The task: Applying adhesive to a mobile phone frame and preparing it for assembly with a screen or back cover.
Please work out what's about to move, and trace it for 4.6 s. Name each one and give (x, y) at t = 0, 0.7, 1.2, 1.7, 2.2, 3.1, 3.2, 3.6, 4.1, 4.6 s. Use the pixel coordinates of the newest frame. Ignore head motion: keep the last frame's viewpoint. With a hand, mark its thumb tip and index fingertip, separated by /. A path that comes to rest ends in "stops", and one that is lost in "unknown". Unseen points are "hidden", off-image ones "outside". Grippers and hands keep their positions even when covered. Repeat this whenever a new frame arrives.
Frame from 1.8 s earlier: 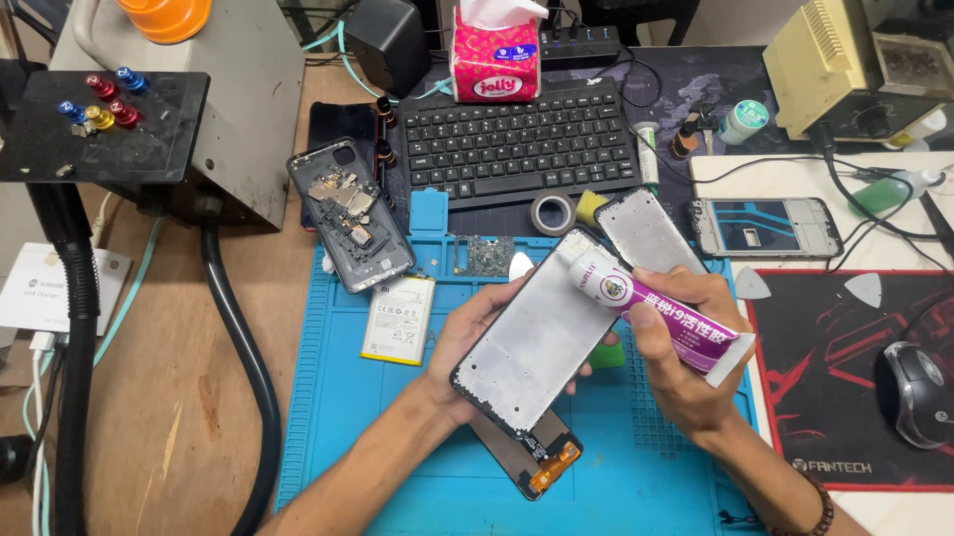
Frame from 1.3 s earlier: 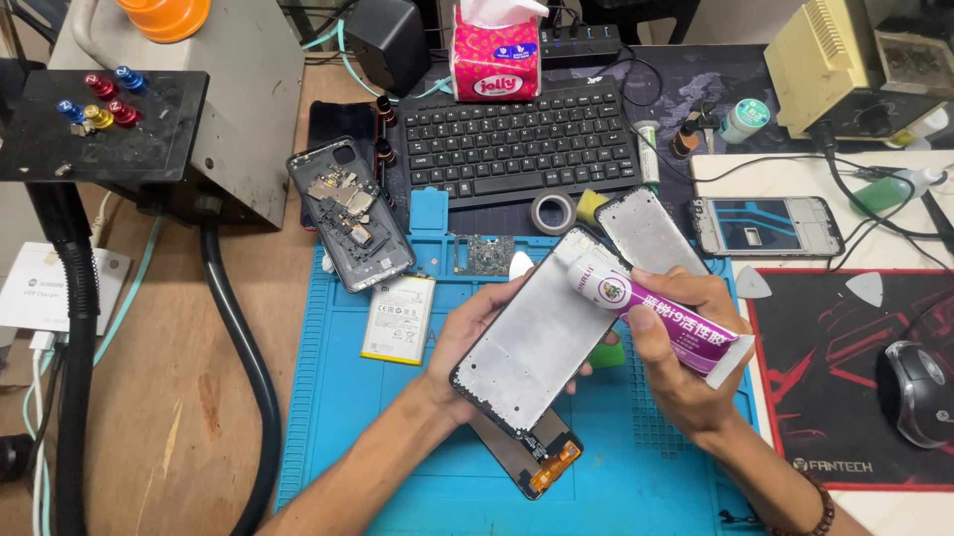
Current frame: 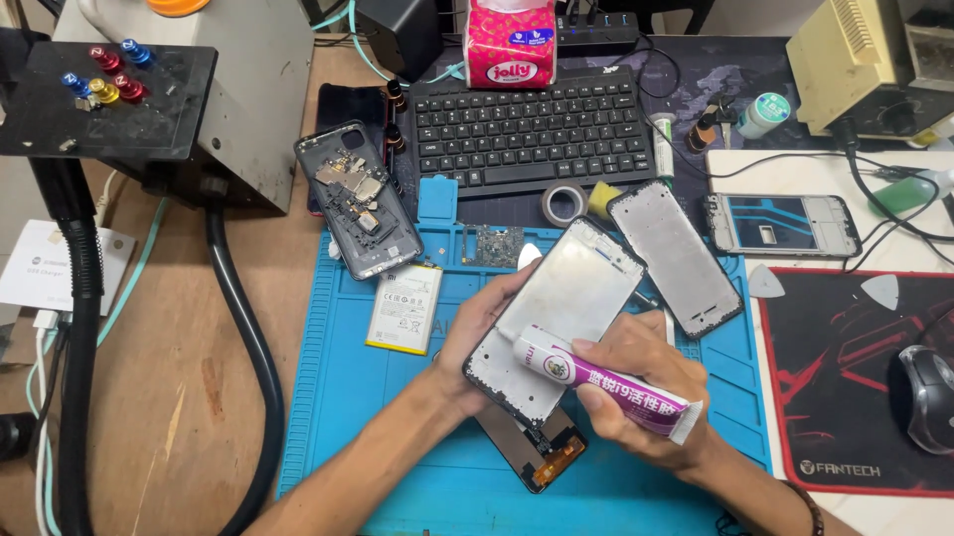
silver phone frame with black rim: (555, 317) (556, 316) (556, 315) (557, 315) (557, 314) (562, 331) stops
purple and white glue tube: (608, 384) (616, 378) (618, 373) (617, 370) (620, 368) (677, 352) (678, 351) (673, 348) stops
left hand: (534, 269)/(560, 294) (536, 271)/(569, 289) (535, 270)/(568, 288) (534, 272)/(567, 286) (533, 269)/(570, 292) (534, 274)/(596, 269) (534, 277)/(585, 258) (538, 278)/(596, 270) (539, 276)/(596, 270) (536, 278)/(581, 256)
right hand: (580, 389)/(585, 353) (586, 382)/(590, 343) (586, 379)/(592, 341) (588, 378)/(595, 338) (591, 373)/(596, 338) (651, 345)/(662, 310) (651, 345)/(664, 309) (646, 343)/(663, 312) (649, 338)/(664, 306) (644, 342)/(656, 309)

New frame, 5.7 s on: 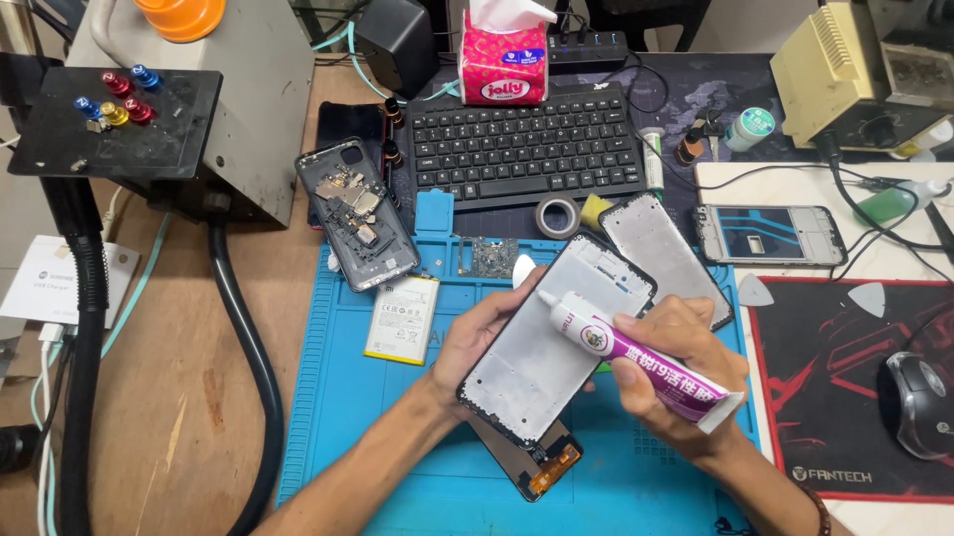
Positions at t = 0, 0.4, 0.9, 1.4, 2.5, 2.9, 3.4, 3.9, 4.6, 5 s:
purple and white glue tube: (641, 360) (636, 352) (638, 342) (628, 343) stops
left hand: (529, 288)/(568, 264) (529, 273)/(564, 269) stops
right hand: (612, 359)/(626, 329) (611, 358)/(625, 324) (613, 345)/(622, 309) (606, 346)/(620, 314) (602, 346)/(613, 314) (602, 348)/(611, 312) (600, 348)/(610, 316) stops

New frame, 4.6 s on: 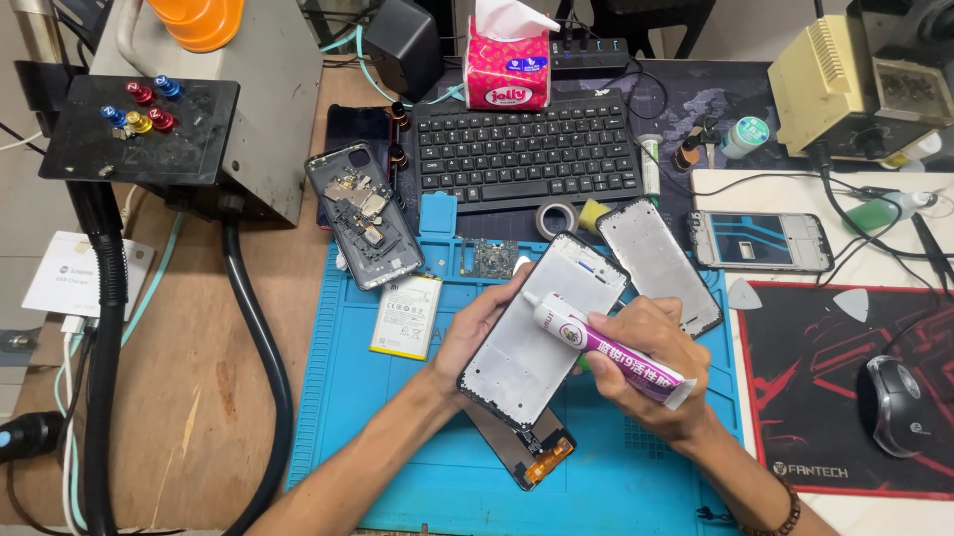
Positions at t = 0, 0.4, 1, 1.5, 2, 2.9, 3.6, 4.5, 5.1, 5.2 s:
right hand: (588, 354)/(596, 323) (591, 354)/(601, 326) (589, 354)/(598, 328) (586, 357)/(597, 327) (587, 358)/(598, 328) (582, 362)/(592, 331) (582, 366)/(590, 333) (579, 367)/(586, 334) (577, 367)/(586, 335) (577, 372)/(582, 344)

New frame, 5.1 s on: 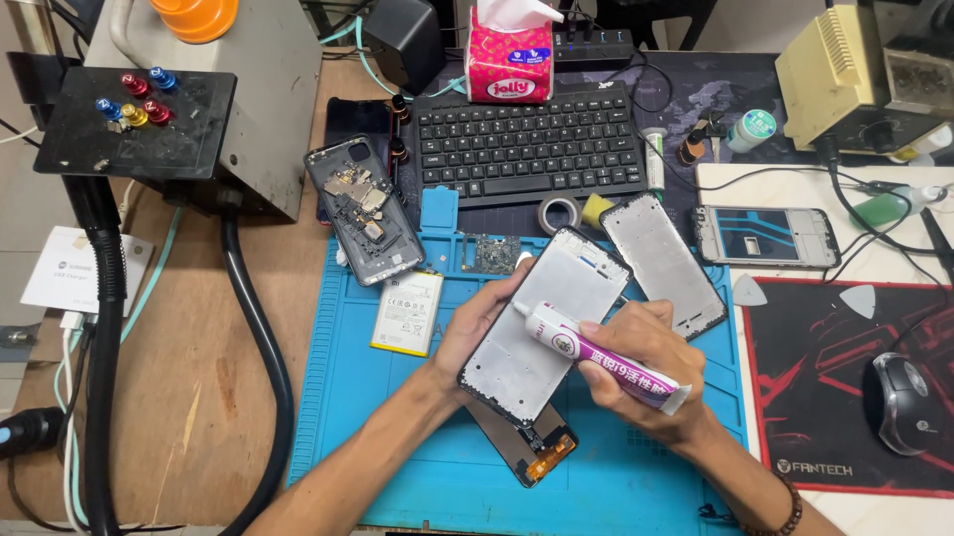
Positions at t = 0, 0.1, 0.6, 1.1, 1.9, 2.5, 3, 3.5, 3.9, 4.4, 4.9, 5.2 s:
silver phone frame with black rim: (543, 328) (542, 327) (542, 327) (543, 326) (543, 324) (543, 324) (542, 324) (542, 323) (542, 321) (545, 330) (548, 337) (562, 353)
purple and white glue tube: (605, 356) (602, 360) (600, 361) (598, 362) (590, 370) (592, 369) (593, 367) (594, 366) (590, 380) (760, 258) (704, 230) (666, 245)
left hand: (523, 271)/(557, 274) (524, 270)/(558, 272) (524, 269)/(560, 276) (523, 269)/(564, 278) (521, 270)/(551, 265) (522, 268)/(554, 274) (523, 269)/(556, 278) (523, 268)/(557, 276) (519, 272)/(550, 264) (525, 271)/(599, 288) (528, 283)/(602, 301) (531, 274)/(603, 319)
right hand: (580, 364)/(589, 332) (580, 369)/(585, 341) (579, 368)/(585, 338) (575, 370)/(583, 344) (570, 379)/(575, 345) (570, 380)/(574, 346) (571, 377)/(576, 342) (571, 378)/(576, 343) (569, 385)/(571, 355) (778, 265)/(792, 229) (709, 260)/(706, 231) (630, 313)/(657, 238)

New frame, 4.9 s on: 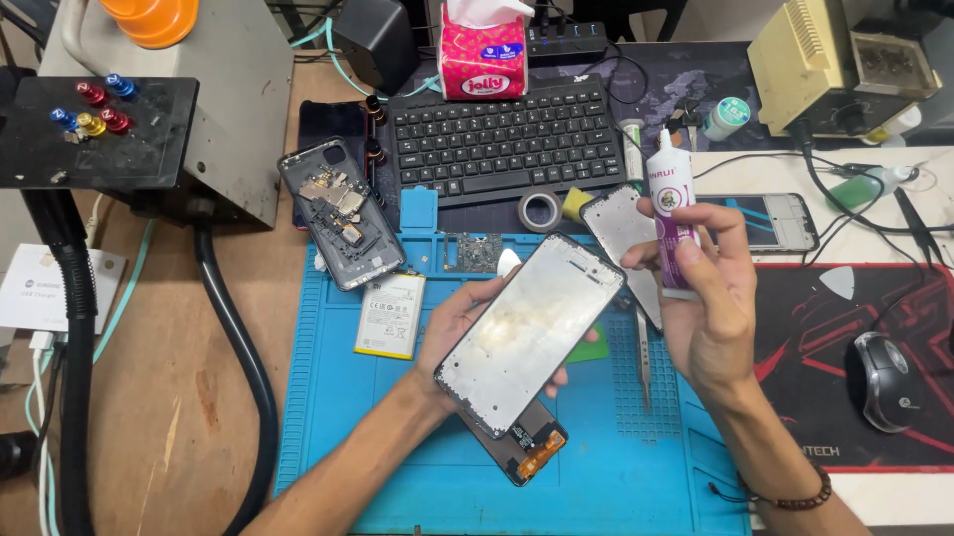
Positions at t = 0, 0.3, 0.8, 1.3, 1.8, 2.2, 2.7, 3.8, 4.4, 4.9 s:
silver phone frame with black rim: (529, 333) (544, 349) (537, 264) (419, 238) (389, 236) (362, 239) (318, 233) (433, 217) (473, 232) (433, 233)
purple and white glue tube: (675, 217) (640, 235) (659, 233) (580, 323) (522, 318) (552, 351) stops
phone screen with orange flex cable: (516, 445) (516, 445) (516, 445) (516, 445) (516, 445) (442, 416) (444, 442) (556, 287) (627, 232) (528, 296)
left hand: (507, 279)/(583, 294) (509, 270)/(584, 312) (445, 272)/(521, 231) (352, 207)/(438, 180) (324, 216)/(412, 199) (301, 224)/(388, 197) (252, 227)/(347, 191) (393, 203)/(461, 197) (482, 265)/(420, 165) (414, 261)/(454, 187)
right hand: (684, 248)/(681, 220) (609, 305)/(633, 228) (601, 290)/(649, 218) (569, 337)/(558, 320) (527, 343)/(523, 330) (467, 447)/(495, 357) (489, 400)/(491, 383) (604, 320)/(579, 215) (690, 225)/(611, 199) (556, 359)/(597, 255)

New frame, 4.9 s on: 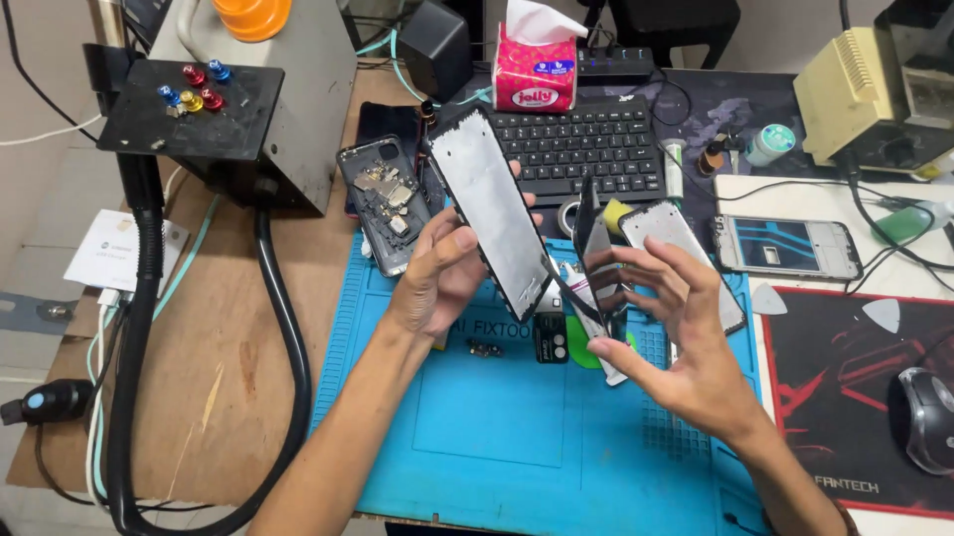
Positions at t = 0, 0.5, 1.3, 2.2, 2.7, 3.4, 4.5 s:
silver phone frame with black rim: (490, 214) (488, 207) (498, 215) (534, 249) (555, 267) (559, 266) (562, 272)
phone screen with orange flex cable: (595, 259) (586, 272) (586, 271) (633, 254) (610, 262) (582, 273) (571, 275)
left hand: (475, 234)/(511, 176) (482, 236)/(501, 175) (490, 237)/(511, 184) (532, 265)/(543, 202) (553, 291)/(554, 232) (563, 295)/(563, 241) (572, 309)/(572, 243)
right hand: (598, 347)/(648, 246) (593, 354)/(654, 239) (596, 353)/(669, 229) (614, 321)/(683, 224) (589, 328)/(646, 238) (575, 341)/(605, 259) (571, 340)/(582, 266)

